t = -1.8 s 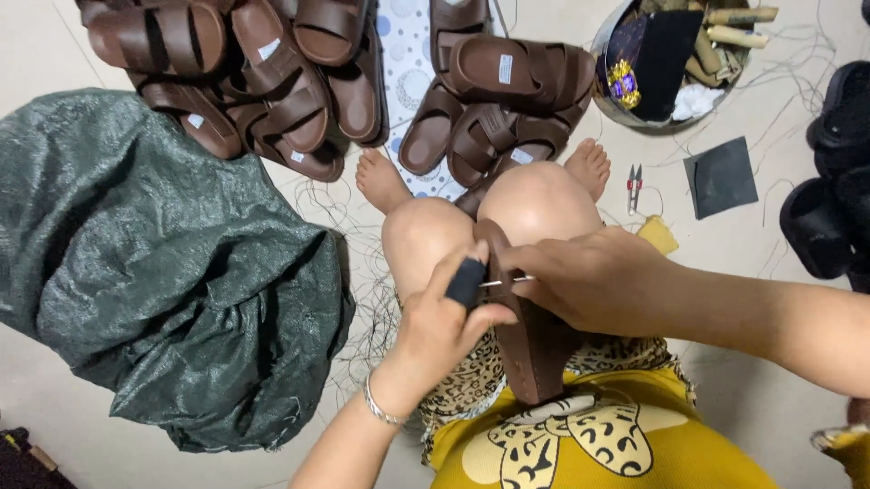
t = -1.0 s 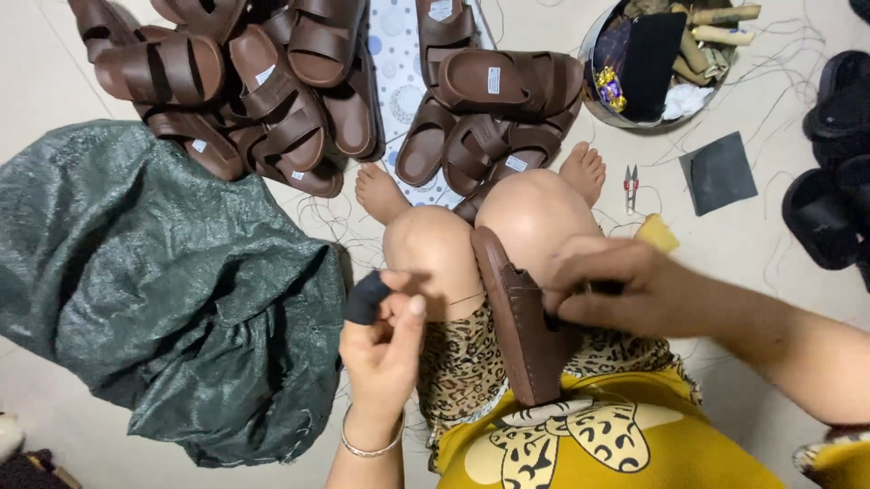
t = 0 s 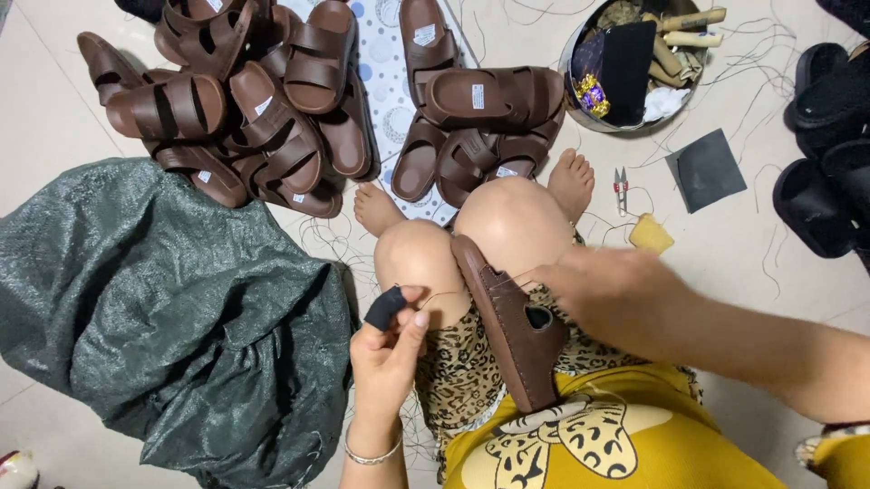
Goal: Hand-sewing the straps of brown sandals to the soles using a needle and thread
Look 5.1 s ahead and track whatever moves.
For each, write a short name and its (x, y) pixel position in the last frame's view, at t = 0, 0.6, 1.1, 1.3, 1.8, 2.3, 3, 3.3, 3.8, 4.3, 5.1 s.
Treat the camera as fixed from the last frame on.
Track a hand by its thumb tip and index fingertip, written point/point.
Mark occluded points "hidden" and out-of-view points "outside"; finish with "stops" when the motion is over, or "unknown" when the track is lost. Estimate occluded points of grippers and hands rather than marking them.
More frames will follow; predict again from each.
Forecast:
sewing awl with wooden handle: (573, 280) (570, 274) (564, 269) (562, 268) (556, 263) (545, 273) (505, 279) (629, 265) (575, 276) (557, 291) (569, 281)
dark sewing thread: (449, 292) (514, 267) (516, 243) (500, 235) (495, 217) (495, 217) (484, 221) (441, 291) (447, 283) (487, 224) (530, 251)
left hand: (426, 317)/(420, 291) (471, 333)/(447, 282) (496, 320)/(471, 348) (492, 361)/(471, 392) (489, 322)/(447, 240) (504, 314)/(468, 238) (459, 300)/(461, 278) (432, 299)/(418, 271) (426, 301)/(411, 277) (463, 308)/(455, 278) (285, 323)/(274, 308)
right hand: (559, 281)/(541, 271) (537, 287)/(517, 233) (545, 291)/(554, 312) (551, 276)/(561, 308) (568, 298)/(512, 282) (566, 311)/(509, 277) (518, 289)/(505, 258) (628, 294)/(584, 245) (546, 311)/(539, 269) (523, 306)/(524, 298) (796, 10)/(781, 14)

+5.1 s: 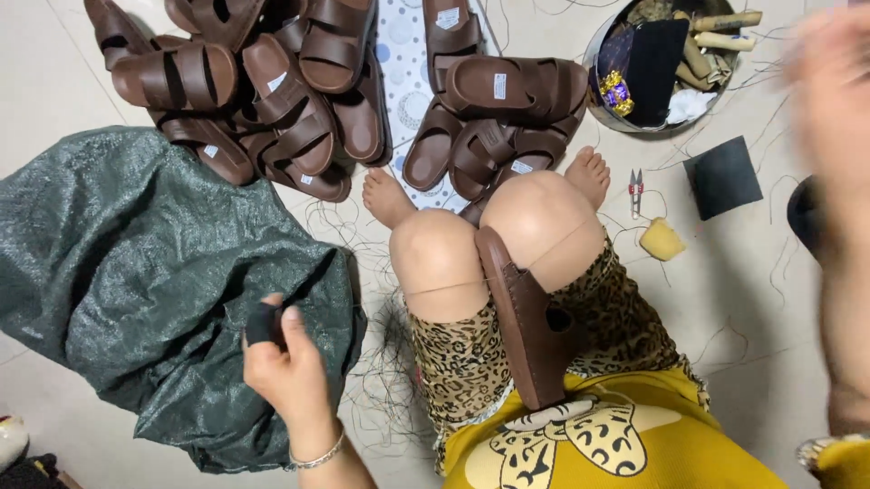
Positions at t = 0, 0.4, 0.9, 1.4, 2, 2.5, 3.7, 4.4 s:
sewing awl with wooden handle: (585, 289) (590, 285) (583, 270) (576, 256) hidden hidden hidden (576, 264)
dark sewing thread: (544, 255) (580, 223) (527, 242) hidden hidden hidden (567, 268) (472, 290)
left hand: (288, 316)/(277, 300) (509, 340)/(460, 372) (501, 333)/(474, 366) (478, 307)/(449, 253) (518, 319)/(490, 248) (521, 305)/(494, 241) (469, 304)/(458, 276) (458, 303)/(450, 275)
right hand: (827, 28)/(811, 31) (557, 304)/(530, 253) (564, 230)/(584, 273) (582, 293)/(546, 289) (612, 288)/(529, 275) (588, 262)/(556, 261) (659, 253)/(606, 242) (535, 294)/(530, 295)

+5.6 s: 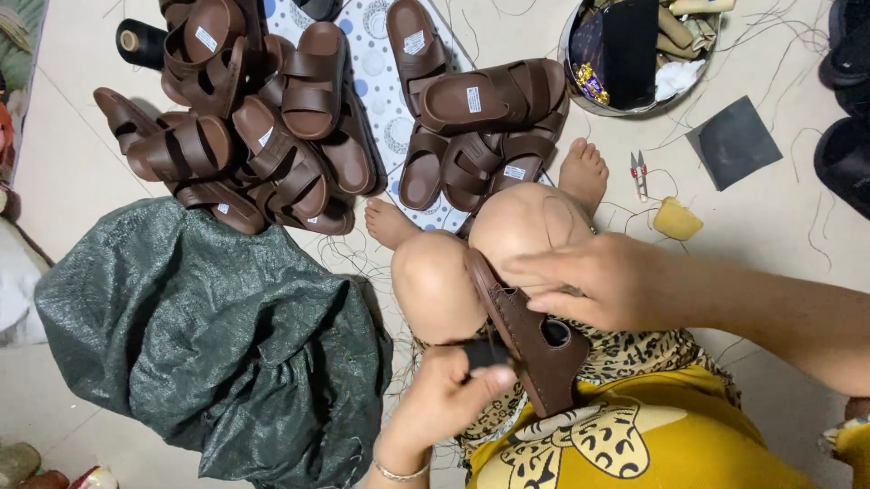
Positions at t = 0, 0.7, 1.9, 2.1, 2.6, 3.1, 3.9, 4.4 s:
brown sandal with stitched edge: (536, 340) (536, 340) (517, 343) (522, 335) stops
sewing awl with wooden handle: (571, 291) hidden hidden (506, 296) (549, 317) (610, 346) (729, 32) hidden
dark sewing thread: (555, 224) (456, 340) (503, 224) (511, 225) (521, 235) (442, 311) (514, 254) (436, 271)
left hand: (508, 378)/(499, 390) (473, 370)/(490, 380) (497, 331)/(461, 253) (465, 331)/(460, 332) (476, 339)/(471, 321) (372, 328)/(351, 309) (473, 360)/(450, 389) (371, 218)/(365, 193)
right hand: (544, 310)/(513, 273) (555, 206)/(563, 219) (500, 316)/(497, 301) (524, 313)/(511, 281) (648, 292)/(570, 277) (578, 389)/(603, 397) (701, 24)/(694, 11) (544, 341)/(550, 346)

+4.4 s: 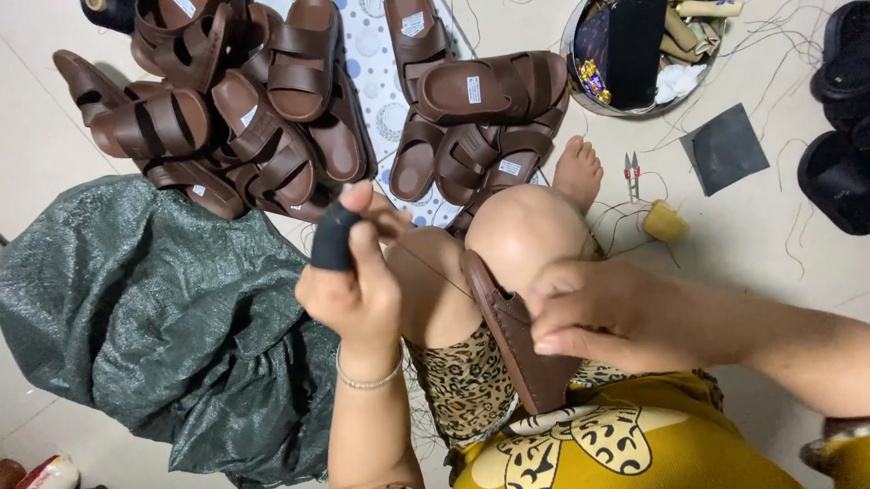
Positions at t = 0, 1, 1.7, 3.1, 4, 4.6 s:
brown sandal with stitched edge: (519, 340) (519, 340) (519, 340) (489, 338) (511, 374) (499, 374)
sewing awl with wooden handle: hidden hidden hidden (643, 220) (545, 279) (550, 240)
dark sewing thread: (438, 272) (427, 257) (493, 297) (502, 153) (462, 183) (398, 218)
red-handled thread snips: (632, 175) (632, 175) (624, 157) (632, 144) (499, 248) (507, 213)
left hand: (371, 216)/(365, 188) (319, 160)/(347, 158) (312, 383)/(320, 394) (425, 321)/(429, 329) (409, 297)/(410, 288) (422, 328)/(402, 284)
right hand: (552, 351)/(556, 355) (538, 257)/(554, 310) (620, 162)/(633, 160) (631, 172)/(631, 140) (494, 288)/(496, 261) (503, 250)/(503, 227)

